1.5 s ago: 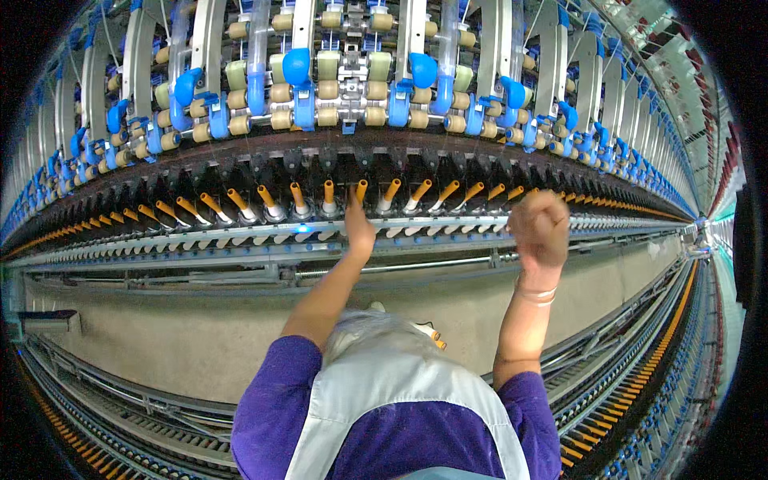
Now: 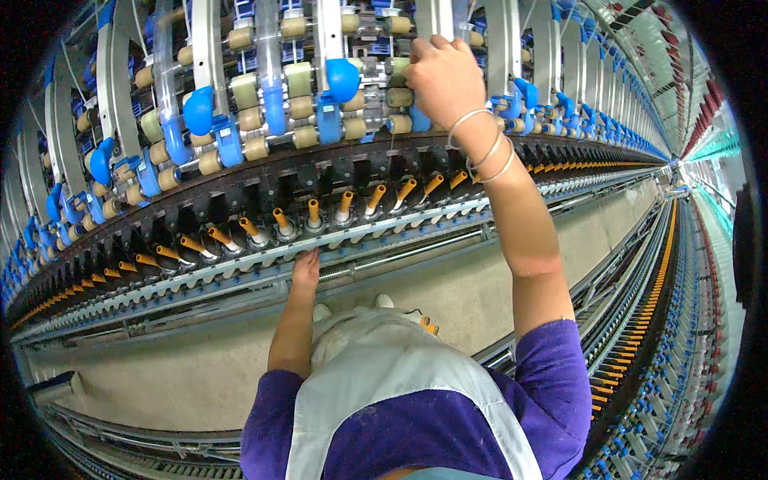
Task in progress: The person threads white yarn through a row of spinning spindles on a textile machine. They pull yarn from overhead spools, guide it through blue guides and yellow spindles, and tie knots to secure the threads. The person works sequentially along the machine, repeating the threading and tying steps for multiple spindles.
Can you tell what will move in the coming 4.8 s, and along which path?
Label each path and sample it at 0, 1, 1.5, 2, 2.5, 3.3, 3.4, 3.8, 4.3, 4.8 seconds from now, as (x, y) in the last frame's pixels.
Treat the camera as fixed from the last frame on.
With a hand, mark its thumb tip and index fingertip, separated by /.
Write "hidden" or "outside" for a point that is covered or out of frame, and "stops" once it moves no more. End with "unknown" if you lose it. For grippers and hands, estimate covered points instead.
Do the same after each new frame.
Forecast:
yellow bobbin with white yarn: (314, 214) (348, 250) (361, 330) (314, 309) (189, 330) (212, 278) (314, 228) (312, 198) (312, 215) (312, 215)
left hand: (309, 250)/(308, 245) (300, 180)/(330, 154) (321, 265)/(334, 263) (322, 284)/(332, 298) (204, 333)/(201, 319) (204, 276)/(211, 266) (312, 230)/(308, 215) (316, 204)/(298, 179) (316, 250)/(302, 219) (320, 185)/(326, 177)
right hand: (420, 75)/(420, 75) (348, 258)/(345, 258) (354, 298)/(349, 308) (347, 275)/(350, 280) (335, 252)/(341, 250) (413, 206)/(417, 212) (464, 218)/(464, 222) (451, 299)/(441, 296) (364, 105)/(351, 97) (303, 104)/(311, 99)

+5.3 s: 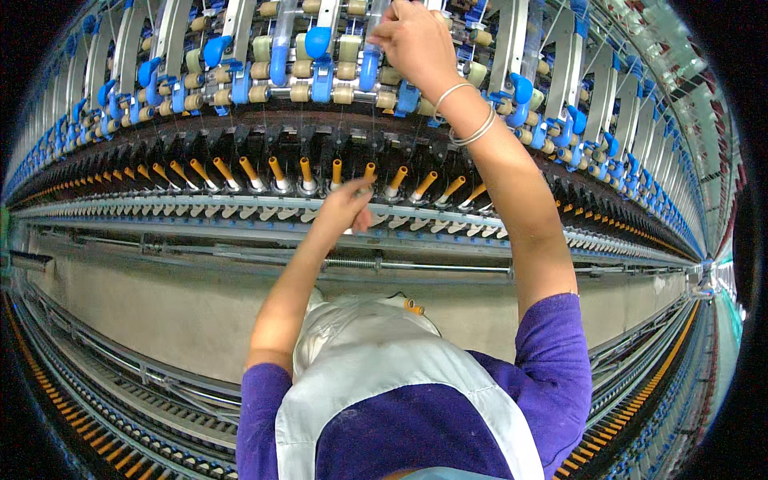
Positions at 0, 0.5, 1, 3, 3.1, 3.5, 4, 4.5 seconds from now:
left hand: (372, 188)/(373, 178) (385, 188)/(394, 184) (226, 290)/(226, 289) (64, 343)/(63, 342) (52, 319)/(54, 321) (30, 276)/(32, 280) (24, 298)/(26, 300) unknown
right hand: (387, 41)/(387, 42) (415, 51)/(417, 51) (211, 141)/(211, 123) (38, 261)/(40, 259) (32, 258)/(35, 256) (20, 249)/(21, 248) unknown

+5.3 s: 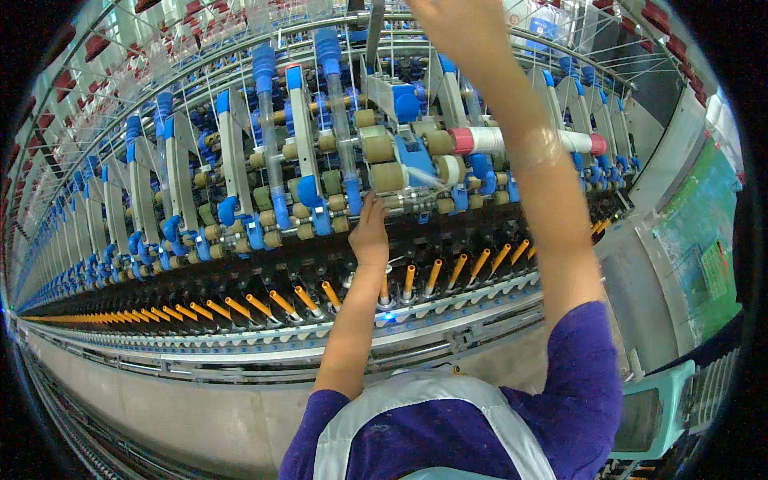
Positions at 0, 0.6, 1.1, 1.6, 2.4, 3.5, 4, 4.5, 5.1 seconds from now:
wad of white fiber: hidden (374, 251) (356, 215) (382, 218) (420, 222) (373, 150) (382, 211) (404, 219) (405, 302)
left hand: (381, 211)/(379, 200) (360, 245)/(358, 237) (387, 203)/(352, 172) (402, 184)/(382, 146) (392, 186)/(403, 194) (376, 144)/(367, 155) (385, 216)/(386, 215) (396, 180)/(400, 196) (419, 313)/(419, 282)
right hand: outside (395, 216)/(388, 224) (457, 188)/(446, 169) (445, 155)/(436, 143) (442, 162)/(426, 172) (406, 393)/(406, 390) (411, 391)/(411, 389) (431, 400)/(434, 398) (432, 322)/(445, 313)

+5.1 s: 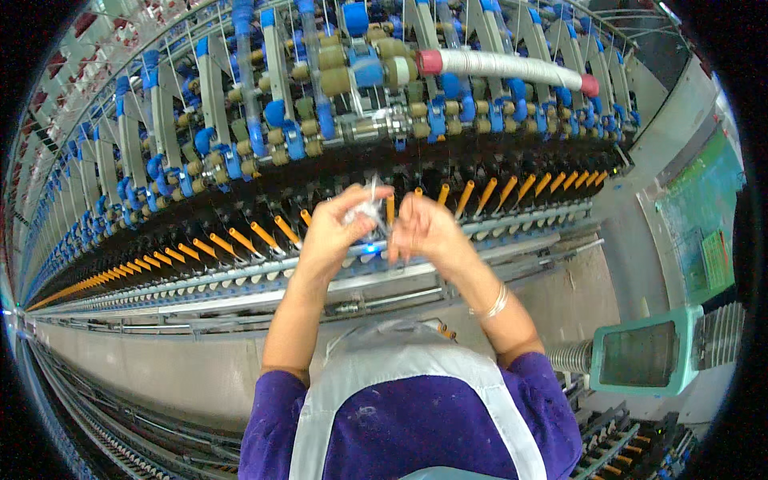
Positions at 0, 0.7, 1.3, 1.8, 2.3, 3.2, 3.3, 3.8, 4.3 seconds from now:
wad of white fiber: (366, 214) (351, 155) (353, 163) (352, 153) (363, 151) (358, 107) (357, 105) (376, 96) (386, 140)
thin metal hook: hidden (402, 132) (362, 87) (361, 92) (367, 93) hidden hidden hidden (431, 99)
left hand: (378, 223)/(383, 197) (327, 135)/(351, 136) (339, 146)/(357, 140) (337, 138)/(353, 133) (353, 135)/(365, 129) (355, 108)/(353, 96) (356, 109)/(353, 96) (366, 101)/(364, 92) (386, 128)/(383, 122)
right hand: (395, 237)/(411, 230) (412, 149)/(405, 147) (368, 100)/(367, 115) (377, 96)/(367, 116) (371, 104)/(372, 107) (384, 115)/(396, 124) (390, 116)/(401, 122) (393, 116)/(407, 126) (439, 105)/(429, 99)

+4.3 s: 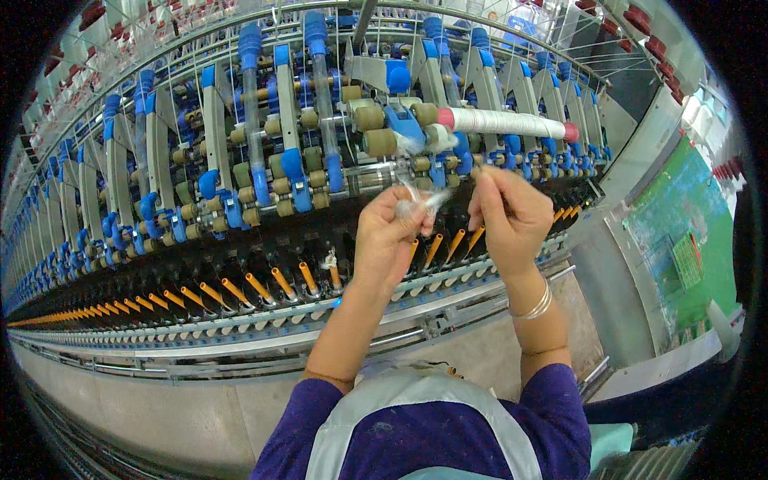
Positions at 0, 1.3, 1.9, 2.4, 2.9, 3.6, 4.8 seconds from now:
wad of white fiber: (416, 202) (400, 191) (405, 201) (404, 290) hidden hidden hidden
thin metal hook: (470, 169) (437, 189) (442, 205) (417, 187) (389, 169) hidden (522, 232)
small tuft of white fiber: hidden hidden hidden (392, 156) (392, 156) (392, 156) (399, 205)
left hand: (418, 191)/(413, 184) (384, 165)/(395, 181) (386, 174)/(403, 193) (400, 286)/(410, 284) (374, 372)/(375, 368) (341, 265)/(341, 239) (395, 213)/(374, 218)
right hand: (478, 176)/(468, 168) (450, 201)/(442, 202) (453, 215)/(450, 211) (442, 198)/(440, 191) (397, 185)/(397, 171) (436, 186)/(421, 195) (527, 241)/(519, 242)

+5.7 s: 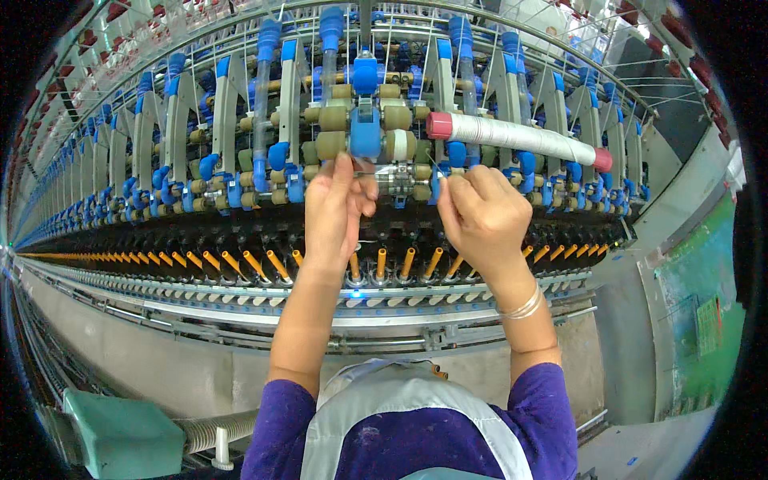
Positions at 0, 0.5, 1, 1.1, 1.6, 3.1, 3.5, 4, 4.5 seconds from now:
thin metal hook: (434, 164) (421, 162) (418, 155) (439, 169) (423, 168) (459, 233) (456, 255) (474, 254) (470, 249)
left hand: (337, 169)/(355, 172) (356, 180)/(379, 193) (351, 172)/(374, 187) (335, 158)/(353, 163) (348, 164)/(351, 164) (339, 139)/(343, 128) (321, 118)/(331, 112) (334, 144)/(335, 149) (320, 144)/(325, 133)
right hand: (442, 176)/(453, 187) (439, 179)/(450, 188) (439, 173)/(454, 185) (451, 175)/(465, 188) (439, 187)/(457, 199) (470, 251)/(475, 256) (463, 269)/(469, 275) (480, 268)/(483, 271) (478, 265)/(481, 269)

